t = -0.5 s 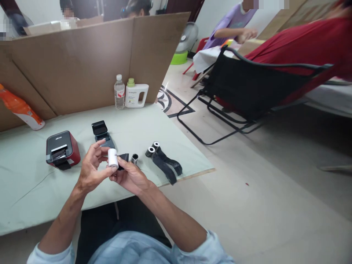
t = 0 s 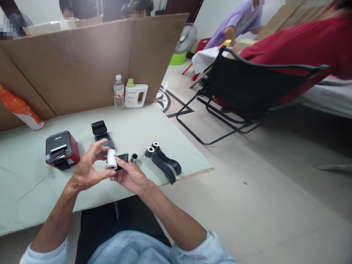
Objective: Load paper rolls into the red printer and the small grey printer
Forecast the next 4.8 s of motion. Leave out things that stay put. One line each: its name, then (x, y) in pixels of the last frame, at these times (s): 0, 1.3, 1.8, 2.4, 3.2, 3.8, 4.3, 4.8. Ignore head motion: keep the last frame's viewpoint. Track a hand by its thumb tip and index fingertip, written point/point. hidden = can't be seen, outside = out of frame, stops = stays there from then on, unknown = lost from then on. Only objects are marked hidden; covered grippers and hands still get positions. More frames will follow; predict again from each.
white paper roll with black tail: (112, 159) (114, 160) (116, 155) (113, 163) (113, 168) stops
left hand: (114, 170)/(110, 142) (112, 169)/(120, 143) (117, 165)/(111, 134) (110, 168)/(120, 149) (115, 178)/(112, 151) (111, 175)/(118, 154) (112, 174)/(113, 149) (112, 176)/(117, 153)
right hand: (115, 158)/(109, 162) (114, 159)/(113, 162) (121, 154)/(114, 157) (113, 163)/(112, 164) (116, 169)/(112, 170) stops

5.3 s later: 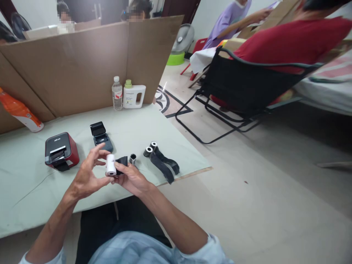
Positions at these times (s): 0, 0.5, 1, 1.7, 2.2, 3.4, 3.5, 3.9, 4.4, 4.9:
white paper roll with black tail: (111, 165) (112, 165) (109, 163) (98, 173) (106, 180) (106, 182) (106, 181) (107, 178) (108, 177) (110, 176)
left hand: (112, 175)/(108, 146) (114, 175)/(107, 147) (108, 171)/(109, 147) (94, 177)/(95, 172) (99, 183)/(101, 178) (100, 184)/(107, 184) (100, 184)/(107, 184) (100, 182)/(106, 173) (102, 181)/(109, 173) (103, 181)/(111, 174)
right hand: (114, 163)/(109, 167) (115, 163)/(110, 168) (112, 162)/(109, 167) (112, 178)/(109, 166) (113, 176)/(108, 174) (114, 177)/(112, 179) (115, 175)/(113, 179) (115, 172)/(114, 177) stops

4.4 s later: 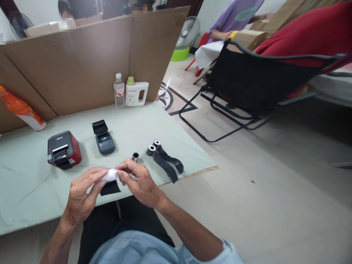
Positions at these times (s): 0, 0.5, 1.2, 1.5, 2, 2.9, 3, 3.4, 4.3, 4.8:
white paper roll with black tail: (110, 176) (112, 175) (112, 175) (110, 182) (110, 179) (114, 174) (115, 175) (115, 165) (105, 159) (112, 167)
left hand: (103, 180)/(111, 172) (105, 180)/(113, 173) (111, 183)/(112, 171) (114, 199)/(109, 170) (116, 196)/(108, 165) (114, 183)/(115, 160) (113, 182)/(119, 162) (113, 171)/(115, 162) (104, 162)/(106, 153) (114, 175)/(114, 158)
right hand: (116, 172)/(115, 176) (116, 171)/(116, 176) (111, 178)/(109, 176) (113, 181)/(109, 184) (114, 178)/(112, 183) (116, 173)/(115, 178) (116, 173)/(117, 179) (115, 165)/(115, 170) (114, 164)/(116, 169) (114, 163)/(113, 164)

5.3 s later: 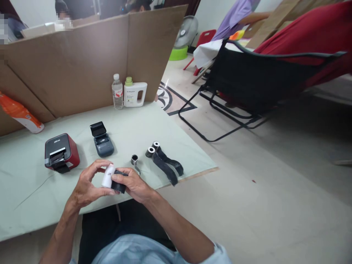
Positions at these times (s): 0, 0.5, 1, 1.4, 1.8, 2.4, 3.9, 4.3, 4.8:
white paper roll with black tail: (109, 177) (105, 180) (107, 186) (106, 186) (107, 181) (108, 173) (111, 180) (109, 187) (110, 181)
left hand: (115, 197)/(111, 166) (109, 197)/(106, 167) (113, 201)/(114, 172) (111, 196)/(113, 175) (110, 191)/(114, 172) (109, 180)/(112, 165) (115, 197)/(111, 164) (110, 191)/(120, 173) (114, 191)/(118, 170)
right hand: (111, 175)/(110, 179) (111, 180)/(114, 188) (110, 184)/(110, 190) (111, 183)/(116, 193) (110, 179)/(118, 191) (111, 173)/(108, 170) (113, 177)/(107, 183) (108, 181)/(109, 186) (108, 179)/(108, 183)

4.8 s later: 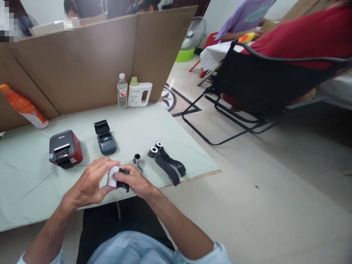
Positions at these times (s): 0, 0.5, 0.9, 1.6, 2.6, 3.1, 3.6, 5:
left hand: (116, 186)/(121, 166) (115, 188)/(119, 166) (116, 188)/(120, 167) (115, 188)/(111, 158) (112, 189)/(111, 163) (114, 187)/(111, 162) (115, 190)/(110, 160) (118, 185)/(109, 155)
right hand: (112, 174)/(111, 178) (114, 177)/(111, 181) (113, 175)/(112, 181) (121, 166)/(110, 175) (110, 177)/(115, 181) (116, 173)/(113, 181) (115, 174)/(111, 181) (121, 166)/(112, 174)

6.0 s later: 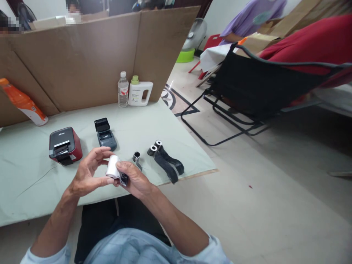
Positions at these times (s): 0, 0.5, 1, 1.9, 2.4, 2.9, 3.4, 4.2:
left hand: (116, 180)/(113, 151) (116, 179)/(113, 152) (114, 179)/(110, 149) (110, 172)/(106, 146) (116, 177)/(110, 147) (106, 179)/(117, 157) (108, 179)/(116, 156) (102, 172)/(116, 157)
right hand: (116, 162)/(112, 171) (114, 162)/(111, 171) (116, 162)/(112, 170) (117, 159)/(111, 166) (115, 158)/(109, 167) (107, 169)/(110, 173) (108, 166)/(110, 173) (104, 167)/(109, 170)

